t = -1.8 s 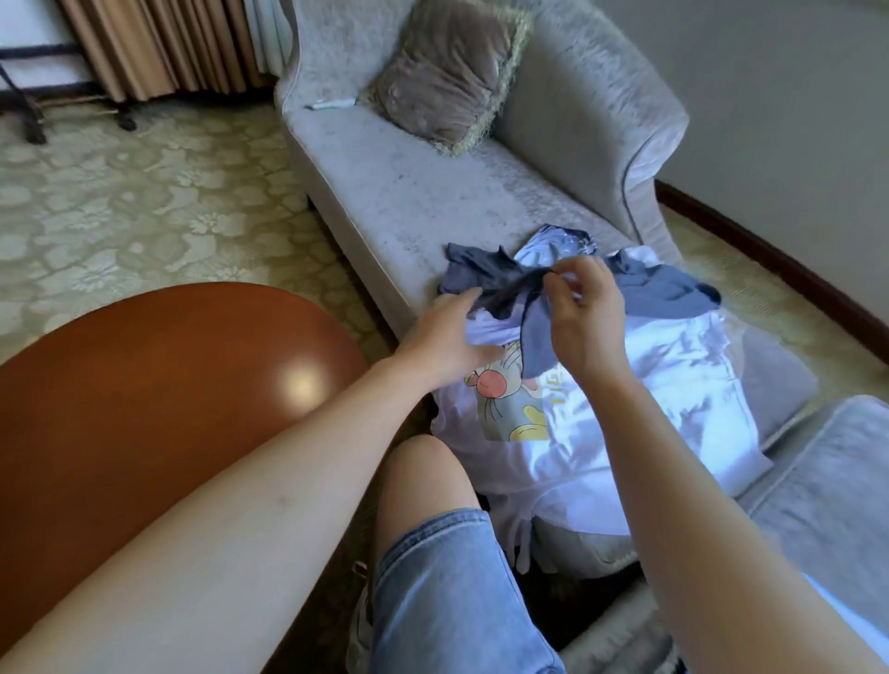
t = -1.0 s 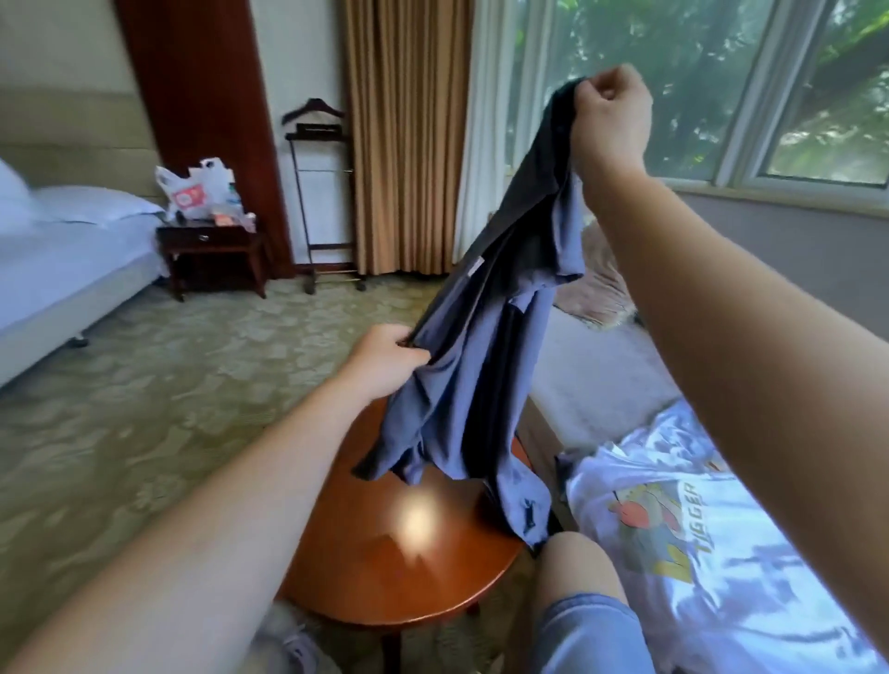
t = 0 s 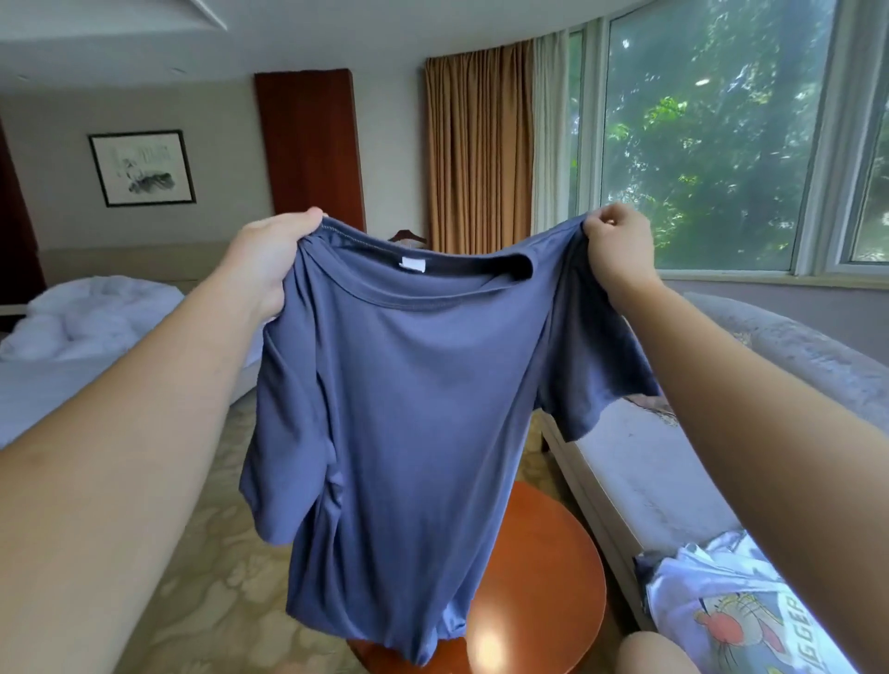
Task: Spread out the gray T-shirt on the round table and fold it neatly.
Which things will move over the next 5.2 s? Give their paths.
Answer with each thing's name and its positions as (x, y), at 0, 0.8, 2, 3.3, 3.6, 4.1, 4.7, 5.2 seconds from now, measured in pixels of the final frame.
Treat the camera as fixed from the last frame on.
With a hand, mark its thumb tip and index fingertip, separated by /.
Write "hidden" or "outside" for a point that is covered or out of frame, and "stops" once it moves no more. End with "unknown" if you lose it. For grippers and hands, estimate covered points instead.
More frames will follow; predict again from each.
gray T-shirt: (410, 417) (449, 572) (457, 536) (465, 535) (459, 527) (463, 530) (457, 512) (464, 516)
left hand: (325, 214)/(331, 220) (427, 572)/(411, 557) (445, 616)/(447, 609) (419, 561)/(428, 552) (402, 523)/(385, 519) (469, 585)/(465, 571) (447, 529)/(462, 526) (446, 494)/(454, 489)
right hand: (595, 221)/(586, 226) (526, 562)/(537, 555) (519, 566)/(523, 565) (576, 550)/(573, 556) (569, 569)/(568, 567) (565, 617)/(572, 592) (506, 575)/(503, 566) (528, 497)/(522, 495)

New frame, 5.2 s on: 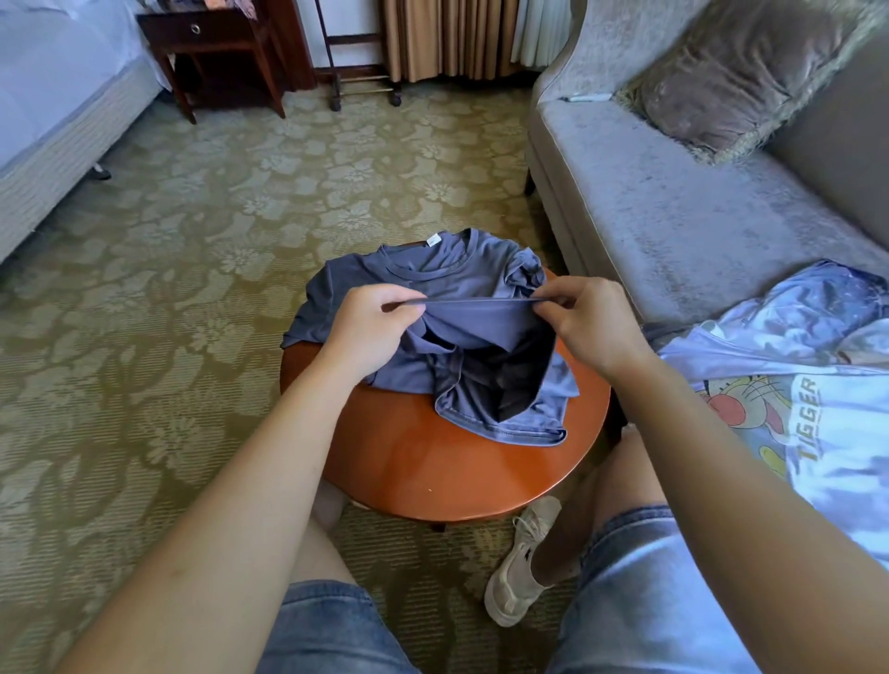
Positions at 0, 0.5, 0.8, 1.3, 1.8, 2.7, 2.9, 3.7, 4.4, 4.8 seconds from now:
gray T-shirt: (444, 331) (450, 336) (447, 339) (444, 344) (441, 346) (437, 342) (439, 341) (447, 323) (422, 232) (423, 297)
left hand: (416, 302)/(429, 294) (370, 321)/(385, 305) (330, 344)/(345, 338) (363, 380)/(360, 380) (390, 385)/(378, 386) (373, 363)/(370, 356) (361, 354)/(360, 350) (298, 324)/(305, 309) outside (186, 167)/(194, 154)
right hand: (541, 302)/(531, 299) (594, 291)/(578, 285) (606, 269)/(591, 259) (574, 276)/(561, 273) (560, 373)/(581, 397) (568, 376)/(570, 399) (556, 387)/(565, 393) (638, 318)/(631, 328) (821, 131)/(804, 96) (638, 97)/(629, 112)

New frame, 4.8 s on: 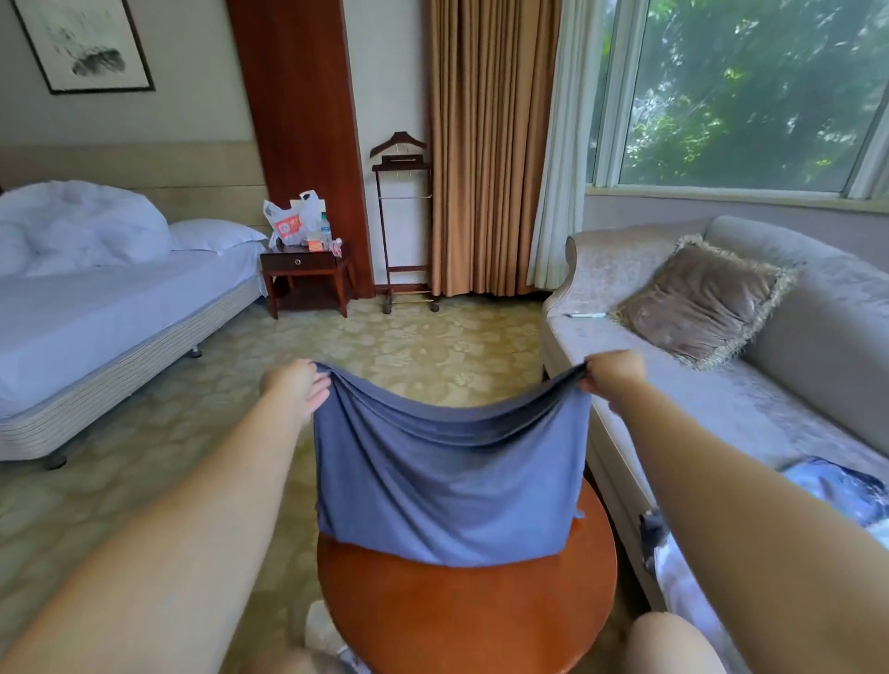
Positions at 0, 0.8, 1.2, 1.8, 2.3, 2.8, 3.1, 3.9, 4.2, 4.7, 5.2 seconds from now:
gray T-shirt: (447, 472) (449, 362) (465, 463) (476, 570) (476, 570) (466, 566) (464, 561) (460, 559) (473, 563) (478, 571) (494, 567)
left hand: (307, 373)/(310, 364) (293, 286)/(298, 277) (319, 435)/(328, 427) outside (431, 542)/(413, 514) (423, 532)/(395, 507) (428, 565)/(394, 537) (405, 552)/(377, 526) (406, 555)/(377, 529) (404, 541)/(378, 515) (368, 508)/(339, 500)
right hand: (591, 344)/(590, 350) (623, 253)/(612, 249) (664, 409)/(649, 407) (716, 670)/(731, 673) (526, 545)/(543, 513) (490, 543)/(510, 508) (495, 574)/(514, 530) (462, 554)/(469, 515) (448, 522)/(470, 497) (468, 535)/(493, 506) (441, 522)/(461, 493)

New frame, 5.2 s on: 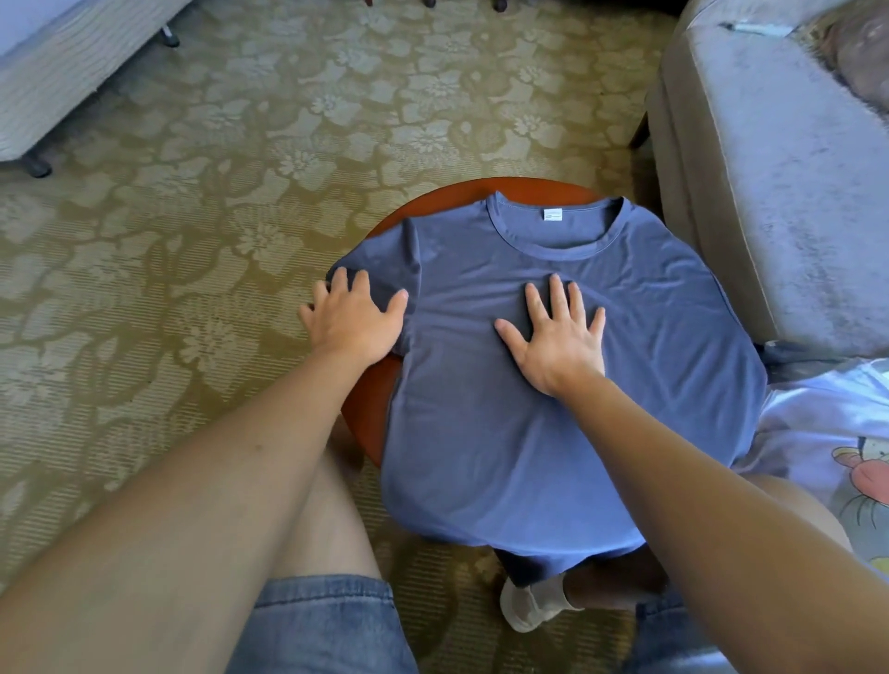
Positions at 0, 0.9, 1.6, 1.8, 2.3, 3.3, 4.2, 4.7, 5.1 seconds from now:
gray T-shirt: (556, 375) (567, 373) (523, 365) (525, 363) (517, 362) (497, 365) (479, 363) (486, 366) (496, 361)
left hand: (399, 287)/(358, 268) (357, 284)/(333, 261) (316, 269)/(282, 190) (387, 270)/(373, 184) (461, 318)/(415, 271) (590, 322)/(557, 271) (587, 314)/(556, 273) (587, 314)/(556, 273) (464, 292)/(438, 246)
right hand: (502, 320)/(533, 283) (516, 314)/(550, 279) (454, 308)/(492, 264) (502, 323)/(541, 277) (524, 335)/(559, 295) (682, 321)/(715, 299) (728, 282)/(740, 274) (707, 291)/(712, 232) (610, 329)/(614, 292)

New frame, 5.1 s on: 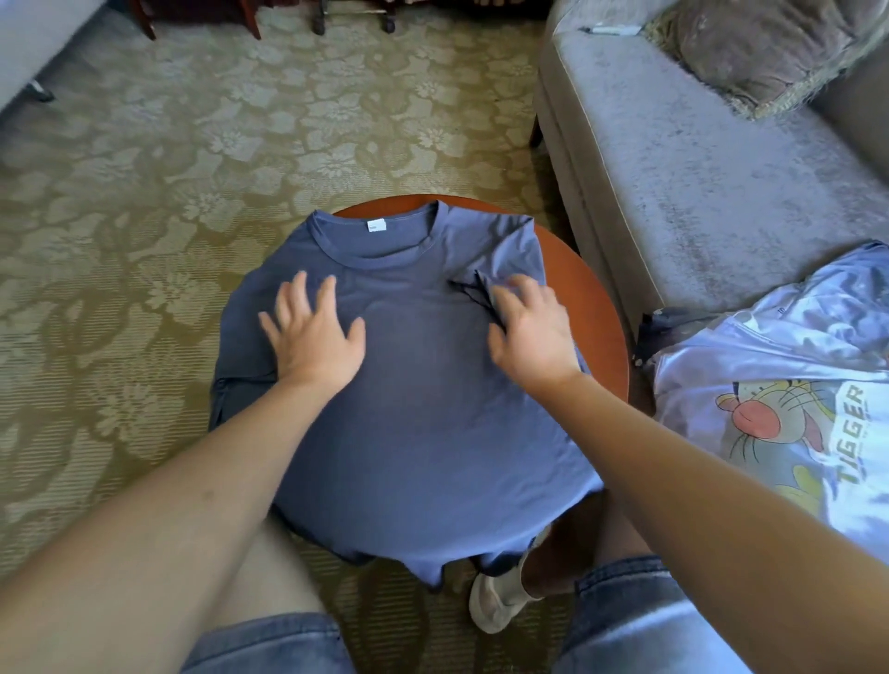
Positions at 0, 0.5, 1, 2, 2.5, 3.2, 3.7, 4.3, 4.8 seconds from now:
gray T-shirt: (410, 375) (412, 379) (412, 377) (412, 377) (435, 367) (430, 383) (428, 388) (426, 345) (418, 349)
left hand: (357, 316)/(325, 276) (343, 344)/(309, 314) (343, 343)/(309, 313) (344, 342)/(308, 311) (372, 300)/(336, 270) (283, 448)/(226, 425) (233, 347)/(247, 331) (284, 391)/(236, 376) (240, 428)/(231, 406)
right hand: (497, 328)/(497, 293) (508, 332)/(517, 319) (516, 340)/(517, 335) (467, 333)/(486, 296) (488, 297)/(512, 267) (609, 418)/(638, 412) (632, 341)/(609, 330) (596, 389)/(607, 358) (603, 416)/(612, 409)

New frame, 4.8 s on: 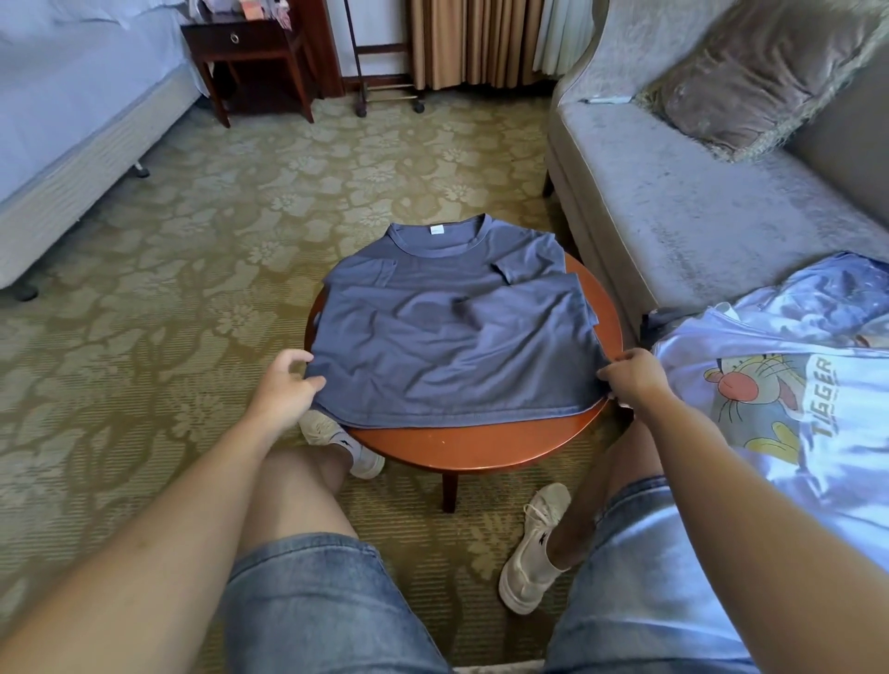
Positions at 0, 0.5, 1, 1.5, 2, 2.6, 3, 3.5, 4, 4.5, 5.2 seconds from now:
gray T-shirt: (451, 331) (465, 319) (459, 317) (465, 348) (481, 413) (484, 402) (467, 335) (458, 343) (456, 336) (458, 333) (463, 334)
left hand: (323, 376)/(316, 362) (367, 342)/(366, 311) (357, 336)/(363, 326) (314, 340)/(321, 332) (314, 412)/(320, 414) (252, 338)/(256, 330) (278, 239)/(280, 232) (338, 241)/(309, 230) (399, 330)/(374, 311) (386, 334)/(354, 317) (369, 328)/(319, 295)
right hand: (600, 374)/(607, 369) (605, 357)/(596, 322) (613, 324)/(596, 321) (665, 302)/(646, 293) (720, 359)/(699, 365) (761, 301)/(733, 300) (650, 219)/(640, 218) (543, 238)/(566, 214) (517, 311)/(539, 294) (531, 323)/(555, 304) (532, 322)/(555, 302)

